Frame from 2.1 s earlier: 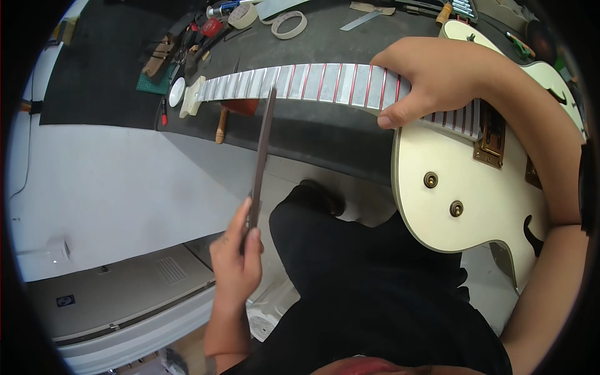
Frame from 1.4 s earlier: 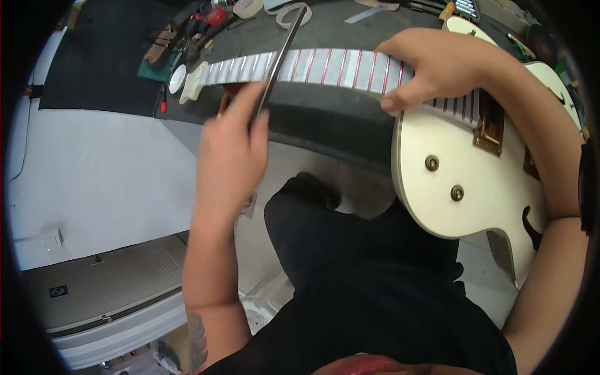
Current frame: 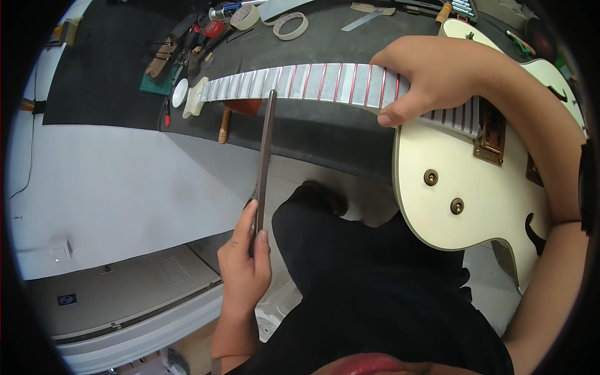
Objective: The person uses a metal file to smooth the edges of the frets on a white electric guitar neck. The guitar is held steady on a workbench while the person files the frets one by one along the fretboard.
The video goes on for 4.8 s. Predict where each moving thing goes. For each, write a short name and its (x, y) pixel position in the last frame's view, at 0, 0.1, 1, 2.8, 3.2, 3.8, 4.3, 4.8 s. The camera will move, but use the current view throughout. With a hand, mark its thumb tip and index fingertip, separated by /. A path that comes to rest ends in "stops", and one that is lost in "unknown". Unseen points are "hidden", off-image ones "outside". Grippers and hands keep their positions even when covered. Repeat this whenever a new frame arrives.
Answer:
long metal file: (264, 164) (266, 121) (265, 150) (257, 185) (267, 139) (270, 129) (269, 133) (271, 146)
left hand: (256, 214)/(250, 179) (255, 189)/(252, 153) (255, 211)/(251, 177) (252, 255)/(246, 225) (252, 202)/(253, 165) (256, 196)/(255, 158) (253, 203)/(251, 163) (256, 206)/(254, 168)
right hand: (389, 119)/(398, 86) (389, 116)/(398, 84) (392, 114)/(399, 84) (388, 113)/(395, 78) (396, 120)/(400, 78) stops

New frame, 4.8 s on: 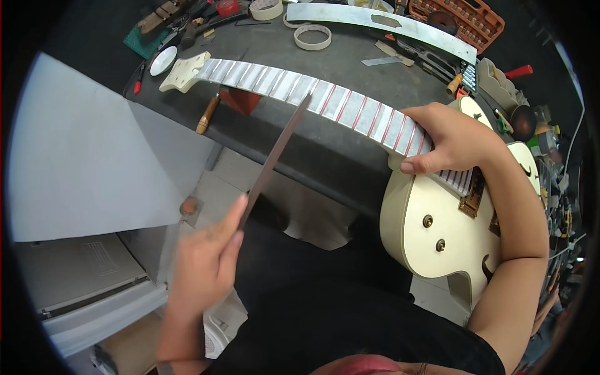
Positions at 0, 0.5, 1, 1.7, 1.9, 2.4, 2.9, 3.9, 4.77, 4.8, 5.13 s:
long metal file: (272, 161) (269, 172) (273, 161) (283, 137) (315, 75) (278, 130) (235, 133) hidden hidden hidden hidden
white electric guitar: (448, 203) (449, 204) (448, 202) (448, 202) (448, 200) (446, 205) (410, 183) (385, 174) stops
left hand: (239, 224)/(249, 182) (239, 238)/(246, 198) (241, 229)/(248, 188) (246, 204)/(257, 159) (282, 132)/(292, 99) (235, 202)/(245, 160) (252, 182)/(246, 121) (209, 132)/(209, 112) (204, 137)/(198, 117) (205, 138)/(199, 118) (212, 146)/(205, 123)
right hand: (404, 171)/(402, 131) (402, 173)/(403, 133) (403, 172)/(404, 134) (404, 170)/(403, 131) (402, 166)/(403, 130) (395, 171)/(396, 133) (359, 156)/(363, 119) (344, 153)/(347, 123) stops

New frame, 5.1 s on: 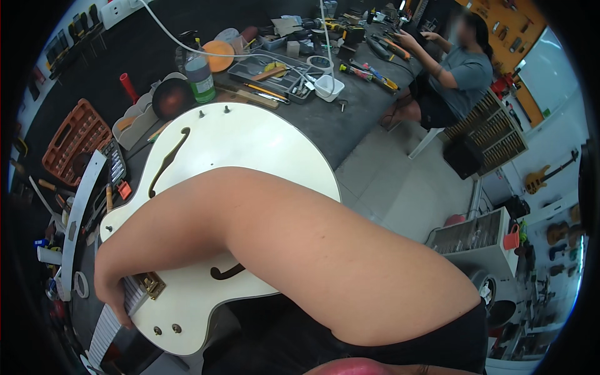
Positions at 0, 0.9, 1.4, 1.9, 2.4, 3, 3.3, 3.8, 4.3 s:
long metal file: hidden (90, 344) (105, 342) (107, 337) (113, 365) (138, 370) (125, 364) (131, 366) (134, 368)
white electric guitar: (176, 284) (177, 278) (179, 282) (182, 277) (169, 283) (151, 299) (153, 300) stops
left hand: outside outside/(124, 363) (132, 357)/(121, 339) (136, 356)/(122, 336) outside outside outside/(135, 372) outside outside
right hand: (139, 328)/(131, 302) (139, 325)/(131, 298) (140, 327)/(131, 301) (141, 326)/(130, 297) (139, 312)/(131, 286) (109, 328)/(103, 304) (113, 332)/(111, 306) stops

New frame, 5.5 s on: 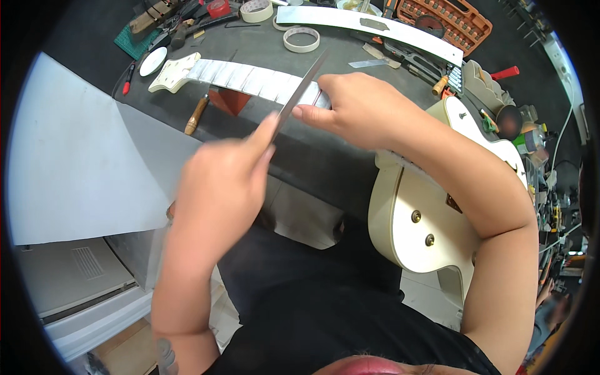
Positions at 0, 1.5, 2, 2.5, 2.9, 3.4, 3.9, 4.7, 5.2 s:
long metal file: (296, 97) (274, 141) (269, 155) (266, 164) (299, 106) (272, 153) (267, 165) (309, 76) (301, 90)
left hand: (264, 157)/(275, 119) (246, 210)/(252, 169) (239, 225)/(245, 186) (240, 234)/(244, 196) (265, 170)/(277, 133) (243, 222)/(249, 184) (236, 233)/(244, 195) (280, 133)/(287, 101) (271, 146)/(282, 110)

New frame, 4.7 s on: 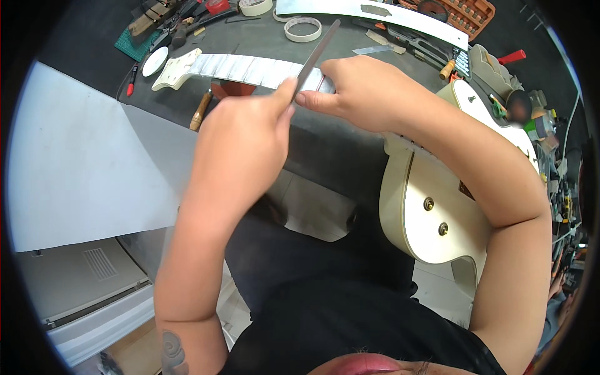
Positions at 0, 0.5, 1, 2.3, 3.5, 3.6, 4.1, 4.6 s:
long metal file: (310, 64) (303, 78) (263, 153) (310, 69) (289, 117) (275, 152) (275, 144) (275, 229)
white electric guitar: (447, 187) (447, 189) (446, 192) (445, 186) (444, 190) (443, 191) (442, 189) (433, 181)
left hand: (284, 123)/(290, 90) (275, 136)/(285, 100) (237, 240)/(238, 197) (283, 123)/(290, 88) (259, 181)/(265, 144) (249, 222)/(254, 182) (244, 217)/(246, 178) (256, 259)/(261, 237)
right hand: (302, 101)/(340, 94) (304, 100)/(340, 94) (305, 102)/(342, 95) (304, 108)/(338, 93) (311, 106)/(345, 101) (312, 106)/(348, 107) (305, 106)/(341, 104) (316, 101)/(343, 71)

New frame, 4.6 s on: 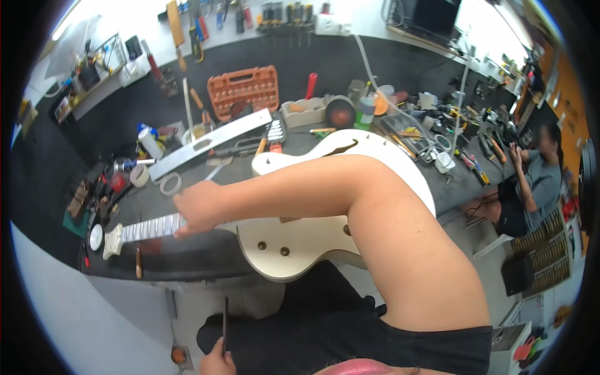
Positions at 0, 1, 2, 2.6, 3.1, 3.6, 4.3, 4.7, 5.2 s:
long metal file: (225, 326) (239, 312) hidden (265, 305) (261, 311) (266, 303) (263, 303) (269, 297) (275, 298)
white electric guitar: (291, 228) (280, 228) (300, 227) (304, 227) (290, 210) (293, 203) (278, 208) (279, 213) (284, 221)
left hand: (226, 353)/(220, 336) (239, 321)/(239, 314) (263, 303)/(263, 301) (268, 304)/(267, 301) (260, 309)/(265, 308) (262, 320)/(262, 320) (269, 317)/(263, 313) (273, 316)/(265, 305) (280, 313)/(275, 305)
right hand: (181, 234)/(189, 207) (319, 205)/(317, 191) (270, 161)/(275, 154) (271, 162)/(272, 158) (258, 160)/(260, 155) (254, 159)/(255, 151) (251, 161)/(252, 152) (253, 163)/(256, 153) (251, 166)/(260, 159)

